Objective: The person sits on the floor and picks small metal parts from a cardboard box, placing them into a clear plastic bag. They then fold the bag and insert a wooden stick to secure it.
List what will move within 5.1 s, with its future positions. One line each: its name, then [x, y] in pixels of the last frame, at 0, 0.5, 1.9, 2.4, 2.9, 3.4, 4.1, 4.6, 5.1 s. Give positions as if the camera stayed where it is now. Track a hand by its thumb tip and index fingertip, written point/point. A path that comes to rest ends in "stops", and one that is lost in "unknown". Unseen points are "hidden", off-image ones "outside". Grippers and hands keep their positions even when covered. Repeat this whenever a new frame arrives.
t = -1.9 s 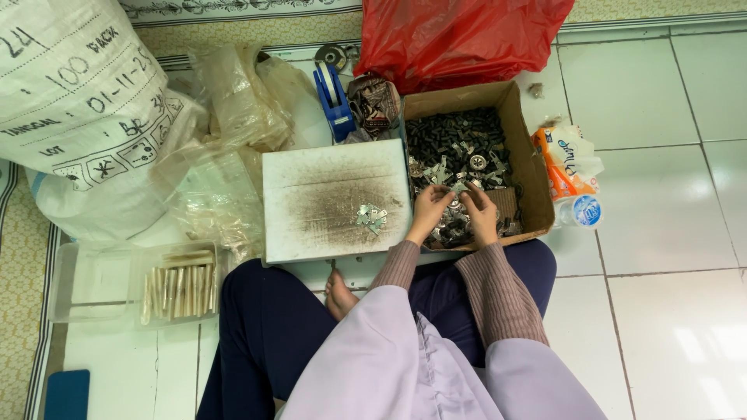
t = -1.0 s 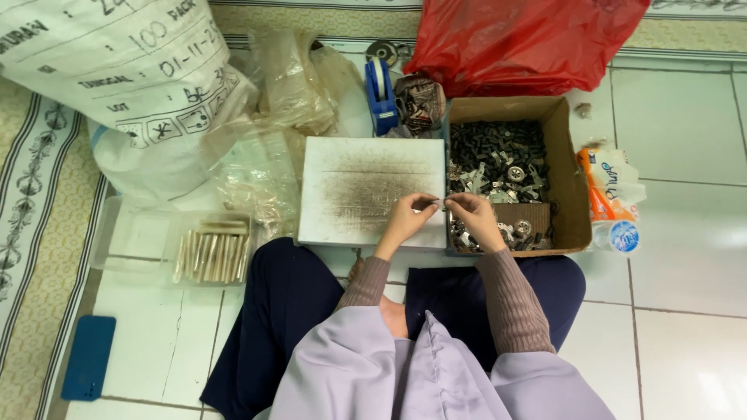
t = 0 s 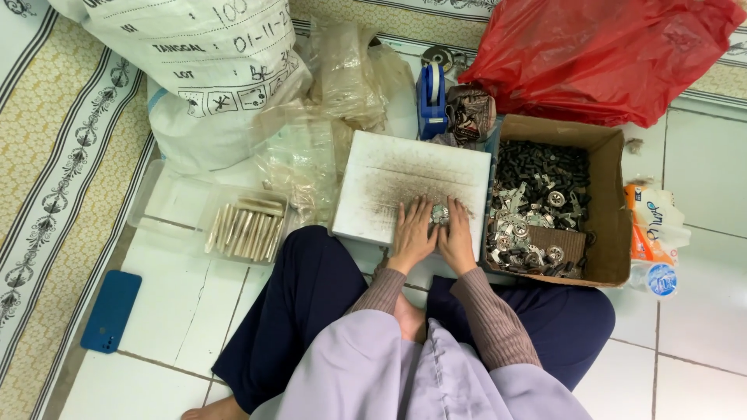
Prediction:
clear plastic bag: hidden hidden [303, 149] [316, 135] [383, 197] [415, 194] [398, 213] [373, 176] [390, 193]
left hand: [439, 224]/[433, 201] [437, 218]/[438, 202] [307, 191]/[307, 180] [298, 187]/[299, 182] [350, 190]/[356, 184] [362, 210]/[362, 190] [404, 204]/[394, 198] stops
right hand: [443, 226]/[447, 196] [442, 220]/[441, 200] [323, 173]/[330, 166] [340, 166]/[343, 146] [414, 166]/[406, 150] [470, 178]/[471, 171] [413, 202]/[419, 201] [402, 207]/[398, 207] [401, 208]/[401, 200]

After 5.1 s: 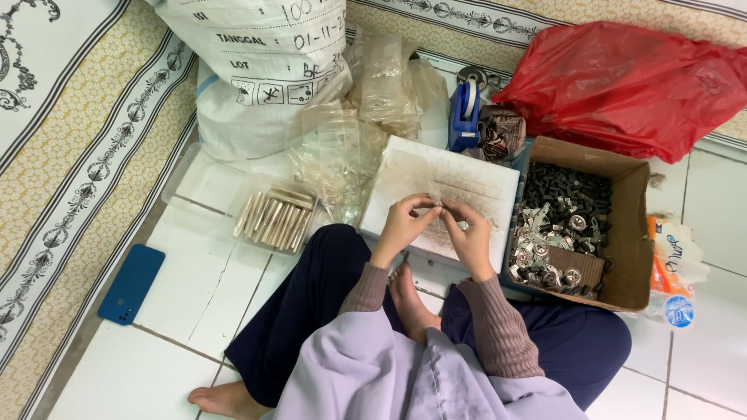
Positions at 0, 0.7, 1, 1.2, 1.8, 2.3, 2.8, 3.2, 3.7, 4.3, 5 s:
clear plastic bag: [432, 196] [444, 222] [432, 201] [427, 204] [375, 180] [374, 188] [399, 209] [403, 206] [405, 204] [410, 209] [430, 204]
left hand: [441, 207]/[438, 204] [437, 198]/[434, 191] [455, 212]/[442, 209] [438, 211]/[435, 210] [355, 166]/[353, 160] [421, 181]/[420, 176] [450, 213]/[450, 205] [454, 214]/[454, 207] [457, 208]/[454, 201] [457, 199]/[458, 193] [420, 181]/[419, 175]
right hand: [441, 211]/[441, 204] [456, 217]/[462, 218] [440, 220]/[445, 218] [448, 214]/[447, 217] [456, 243]/[449, 215] [456, 237]/[454, 214] [459, 235]/[461, 224] [464, 228]/[467, 218] [474, 213]/[476, 205] [465, 210]/[460, 193] [471, 213]/[469, 189]

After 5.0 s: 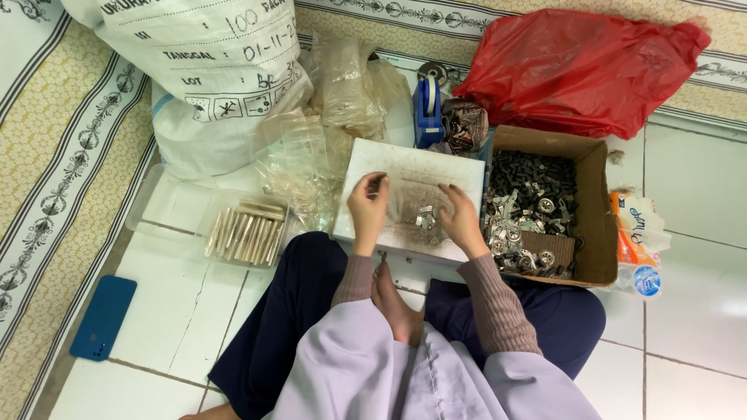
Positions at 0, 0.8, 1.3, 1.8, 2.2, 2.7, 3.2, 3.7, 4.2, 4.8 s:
clear plastic bag: [399, 203] [402, 206] [381, 205] [387, 205] [388, 205] [386, 202] [387, 197] [375, 202] [370, 201] [370, 199]
left hand: [387, 181]/[385, 176] [411, 185]/[409, 180] [418, 199]/[417, 194] [428, 196]/[426, 191] [431, 194]/[430, 188] [424, 186]/[424, 181] [386, 165]/[384, 160] [431, 202]/[427, 198] stops
right hand: [441, 207]/[437, 184] [436, 222]/[430, 213] [444, 204]/[443, 194] [438, 202]/[438, 196] [432, 200]/[441, 186] [438, 196]/[431, 186] [418, 230]/[412, 216] [433, 237]/[430, 220] [450, 212]/[453, 201] [436, 211]/[439, 198]

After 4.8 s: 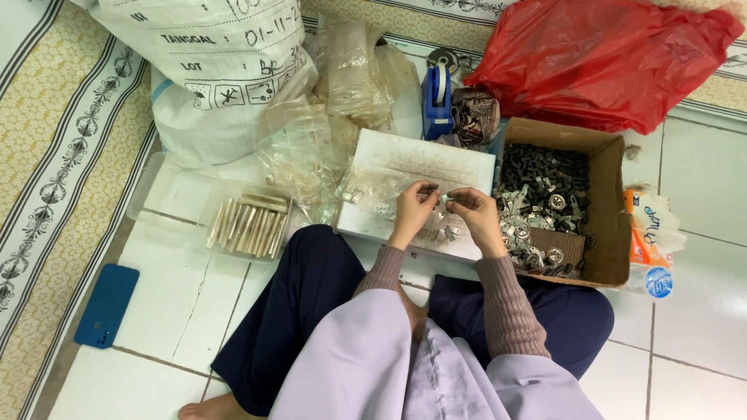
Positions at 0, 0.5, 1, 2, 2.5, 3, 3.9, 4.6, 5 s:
clear plastic bag: [376, 191] [376, 190] [377, 170] [381, 189] [368, 187] [366, 180] [387, 192] [355, 166] [396, 187]
bunch of small silver metal parts: [446, 229] [446, 229] [446, 229] [446, 229] [446, 229] [446, 229] [446, 229] [431, 213] [436, 219]
left hand: [438, 191]/[436, 186] [438, 190]/[437, 185] [372, 155]/[369, 151] [440, 188]/[438, 182] [411, 179]/[410, 173] [397, 165]/[395, 158] [440, 188]/[440, 182] [343, 142]/[342, 138] [429, 165]/[428, 160]
right hand: [445, 206]/[448, 192] [447, 204]/[448, 191] [454, 207]/[458, 194] [443, 207]/[449, 191] [450, 201]/[457, 185] [457, 201]/[467, 187] [451, 199]/[446, 185] [437, 224]/[428, 203] [438, 224]/[432, 216]

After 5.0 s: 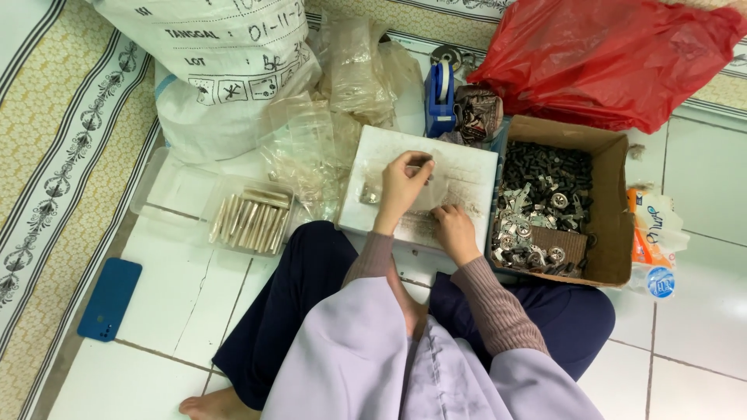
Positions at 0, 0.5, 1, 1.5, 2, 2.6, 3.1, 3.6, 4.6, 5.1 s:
clear plastic bag: [399, 184] [392, 187] [391, 188] [390, 188] [389, 187] [363, 157] [395, 187] [390, 185] [391, 186] [359, 161]
bunch of small silver metal parts: [439, 217] [448, 225] [451, 233] [451, 233] [451, 233] [407, 210] [373, 191] stops
left hand: [433, 163]/[431, 158] [438, 176]/[437, 171] [441, 179]/[439, 174] [446, 181]/[446, 177] [446, 179]/[446, 174] [388, 141]/[387, 135] [452, 188]/[450, 182] [440, 187]/[438, 183] [451, 185]/[449, 179] [369, 146]/[367, 140]
right hand: [440, 222]/[435, 214] [446, 220]/[449, 209] [465, 193]/[460, 193] [455, 199]/[458, 186] [459, 194]/[461, 177] [450, 243]/[443, 228] [444, 239]/[449, 230] [462, 206]/[462, 195] [456, 191]/[461, 187] [434, 236]/[425, 216]

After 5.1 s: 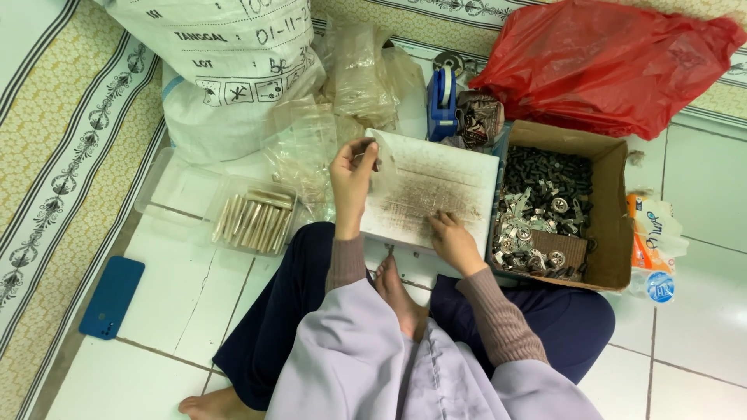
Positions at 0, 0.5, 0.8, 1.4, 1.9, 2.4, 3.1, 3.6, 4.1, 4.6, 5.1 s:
clear plastic bag: [364, 161] [408, 185] [403, 189] [395, 191] [405, 176] [419, 173] [428, 174] [431, 174] [461, 167] [518, 142] [521, 144]
bunch of small silver metal parts: [375, 193] [375, 195] [379, 196] [380, 199] hidden hidden hidden hidden hidden [473, 221] [468, 210]
left hand: [374, 147]/[372, 141] [433, 163]/[432, 158] [441, 172]/[439, 167] [451, 183]/[450, 177] [403, 152]/[403, 147] [413, 146]/[410, 142] [422, 150]/[419, 146] [424, 150]/[421, 146] [448, 156]/[445, 151] [451, 200]/[451, 190] [461, 216]/[459, 202]
right hand: [436, 237]/[427, 218] [436, 244]/[431, 233] [442, 242]/[440, 234] [455, 185]/[462, 182] [441, 235]/[436, 221] [449, 240]/[445, 231] [444, 237]/[441, 234] [440, 242]/[435, 240] [447, 183]/[433, 177] [535, 156]/[516, 141] [550, 152]/[522, 132]

